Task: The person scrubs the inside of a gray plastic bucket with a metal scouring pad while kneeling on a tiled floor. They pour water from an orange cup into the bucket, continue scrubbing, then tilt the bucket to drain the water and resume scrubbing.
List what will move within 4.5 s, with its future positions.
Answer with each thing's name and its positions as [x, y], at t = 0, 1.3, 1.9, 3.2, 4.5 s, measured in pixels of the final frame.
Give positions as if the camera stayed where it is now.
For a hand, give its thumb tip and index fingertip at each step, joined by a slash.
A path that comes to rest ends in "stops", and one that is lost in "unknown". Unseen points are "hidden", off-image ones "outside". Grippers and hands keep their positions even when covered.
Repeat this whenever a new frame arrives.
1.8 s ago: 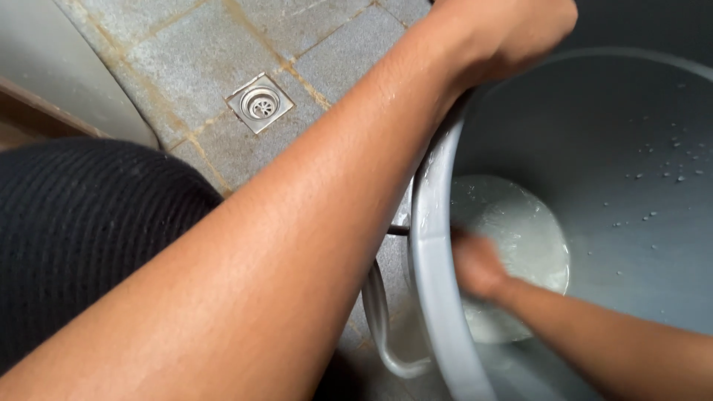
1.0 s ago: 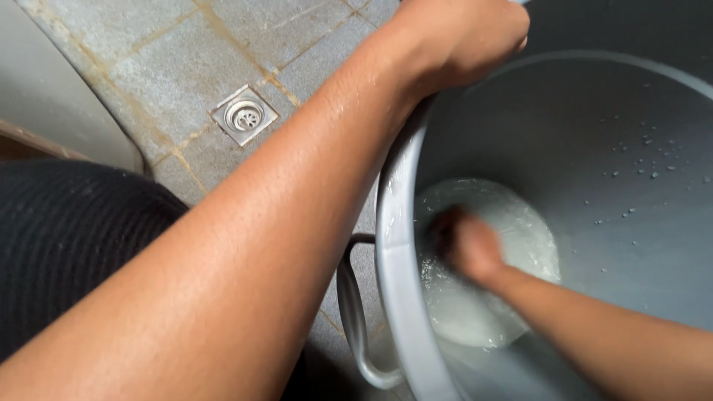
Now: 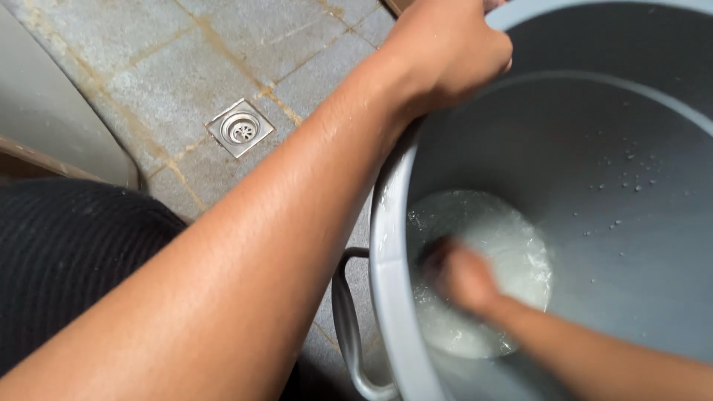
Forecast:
gray plastic bucket: [551, 217] [553, 224] [548, 219] [580, 254] hidden
steel wool scouring pad: [435, 260] hidden hidden [424, 252] [486, 224]
left hand: [502, 40]/[518, 16] [509, 38]/[498, 55] [504, 42]/[502, 56] [542, 33]/[529, 29] unknown
right hand: [435, 267]/[431, 259] [412, 247]/[417, 231] [420, 300]/[415, 289] [414, 257]/[407, 230] [493, 226]/[494, 201]

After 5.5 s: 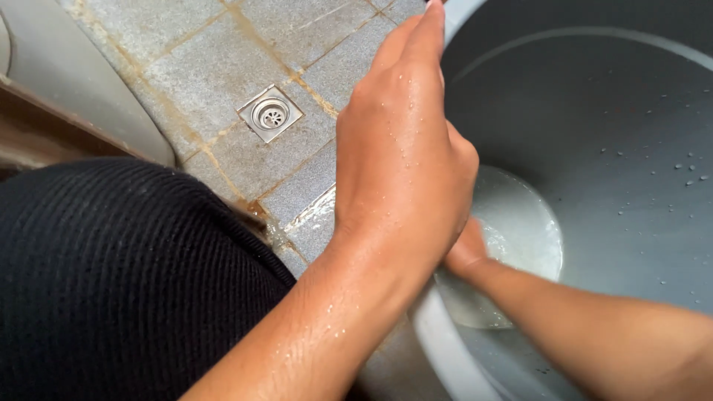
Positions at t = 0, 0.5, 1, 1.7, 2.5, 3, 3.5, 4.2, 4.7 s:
gray plastic bucket: [579, 195] [587, 195] [595, 188] [635, 177] [628, 187] [629, 194] [611, 188] [606, 180] [613, 179]
steel wool scouring pad: hidden hidden hidden [473, 199] [433, 246] hidden hidden [474, 222] [453, 259]
right hand: [431, 221]/[437, 215] [438, 211]/[442, 210] [445, 217]/[447, 218] [476, 223]/[472, 203] [450, 238]/[440, 225] [439, 239]/[432, 230] [419, 219]/[421, 216] [469, 214]/[465, 208] [443, 224]/[446, 212]

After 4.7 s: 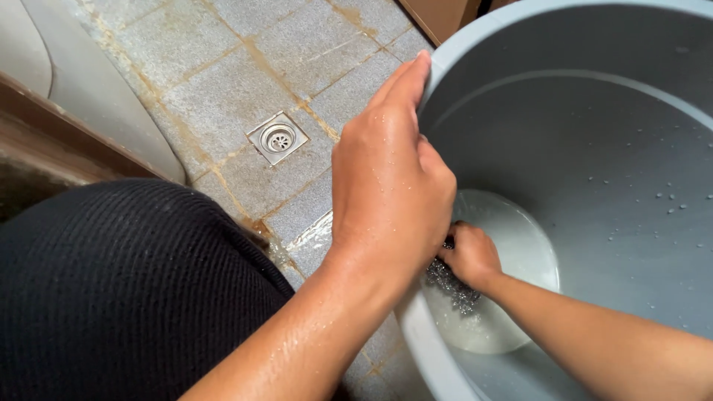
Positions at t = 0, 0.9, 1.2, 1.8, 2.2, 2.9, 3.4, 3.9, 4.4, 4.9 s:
steel wool scouring pad: [452, 281] [461, 264] [465, 256] [486, 244] [452, 243] [480, 227] [478, 219] [465, 230] [445, 237] [440, 239]
right hand: [442, 246]/[445, 235] [452, 248]/[449, 238] [457, 237]/[453, 230] [476, 221]/[472, 216] [452, 235]/[449, 226] [476, 226]/[466, 216] [478, 227]/[465, 218] [468, 237]/[453, 227] [448, 246]/[438, 241] [455, 248]/[440, 239]

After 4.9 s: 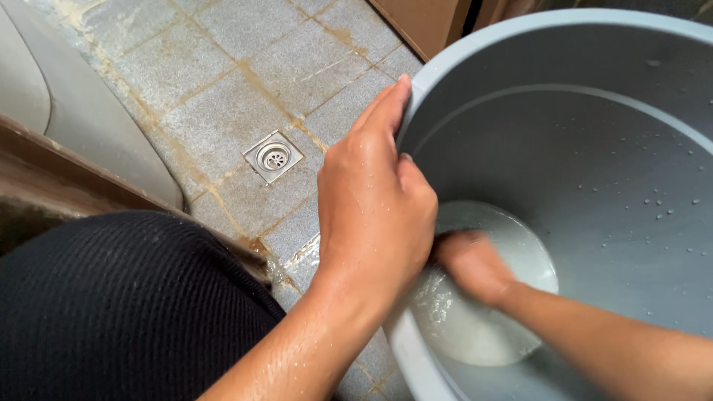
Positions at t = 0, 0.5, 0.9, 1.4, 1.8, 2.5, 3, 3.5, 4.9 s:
gray plastic bucket: [563, 214] [558, 211] [546, 214] [546, 209] [556, 208] [563, 207] [566, 210] stops
steel wool scouring pad: [438, 252] [433, 280] [428, 305] [465, 260] [463, 266] [484, 274] [500, 262] [492, 259] [446, 239]
right hand: [452, 260]/[438, 252] [438, 268]/[431, 260] [435, 295]/[423, 290] [450, 235]/[460, 226] [467, 246]/[475, 237] [495, 248]/[501, 244] [504, 236]/[506, 237] [495, 232]/[498, 231] [429, 239]/[440, 237]

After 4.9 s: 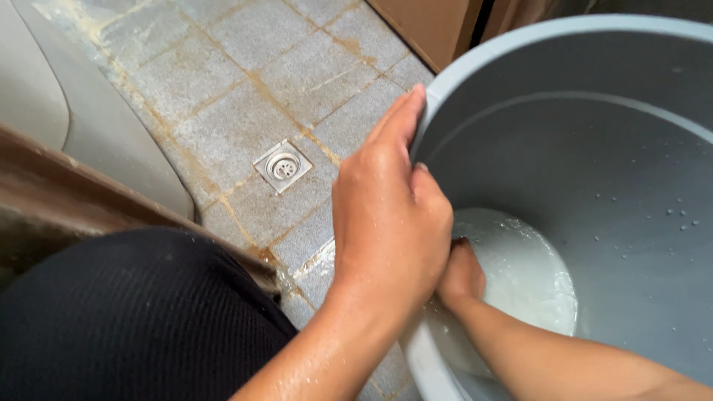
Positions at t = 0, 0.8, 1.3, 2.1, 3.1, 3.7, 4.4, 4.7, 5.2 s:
gray plastic bucket: [577, 221] [596, 243] [624, 285] [633, 300] [632, 287] [585, 229] [553, 193] [544, 194] [548, 197]
steel wool scouring pad: [457, 245] [483, 293] [572, 274] [519, 308] [531, 352] [528, 262] [501, 217] [457, 228] [473, 238]
left hand: [409, 171]/[412, 88] [404, 156]/[390, 85] [422, 209]/[368, 167] [418, 198]/[427, 129] [402, 195]/[417, 137] [409, 179]/[414, 130] [415, 177]/[415, 123] [413, 173]/[412, 122] [418, 173]/[418, 121]
right hand: [439, 245]/[451, 244] [461, 277]/[456, 269] [536, 247]/[536, 249] [500, 275]/[503, 276] [515, 369]/[492, 345] [528, 254]/[534, 239] [501, 223]/[501, 215] [468, 236]/[467, 227] [484, 233]/[486, 233]

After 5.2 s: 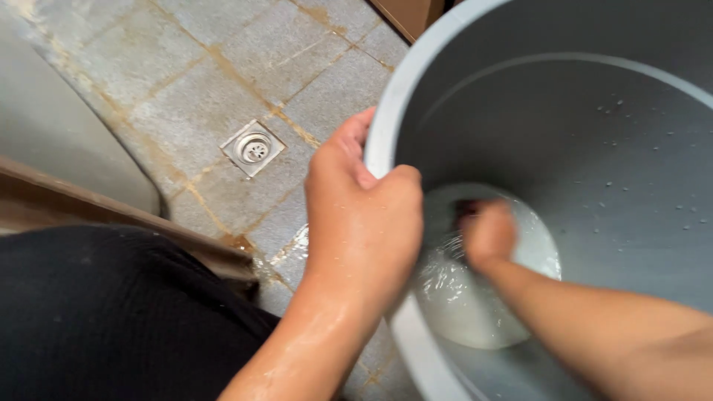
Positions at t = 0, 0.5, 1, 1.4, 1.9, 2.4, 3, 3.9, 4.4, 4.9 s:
gray plastic bucket: [559, 198] [567, 199] [568, 201] [573, 203] [594, 206] [604, 215] [597, 215] [562, 215] [593, 213] [600, 228]
steel wool scouring pad: [461, 228] [459, 233] [473, 249] [439, 234] [444, 232] [427, 238] [459, 242] [472, 225] [471, 236] [497, 239]
left hand: [405, 174]/[402, 110] [404, 176]/[404, 113] [407, 182]/[410, 116] [413, 180]/[410, 114] [415, 180]/[415, 116] [411, 182]/[408, 115] [408, 184]/[404, 117] [404, 182]/[403, 119] [412, 115]/[438, 73] [426, 131]/[343, 80]
right hand: [473, 223]/[474, 223] [465, 217]/[473, 216] [483, 227]/[488, 225] [445, 232]/[440, 223] [451, 244]/[454, 225] [442, 251]/[441, 236] [468, 243]/[468, 222] [461, 224]/[456, 211] [466, 230]/[459, 216] [494, 237]/[511, 218]

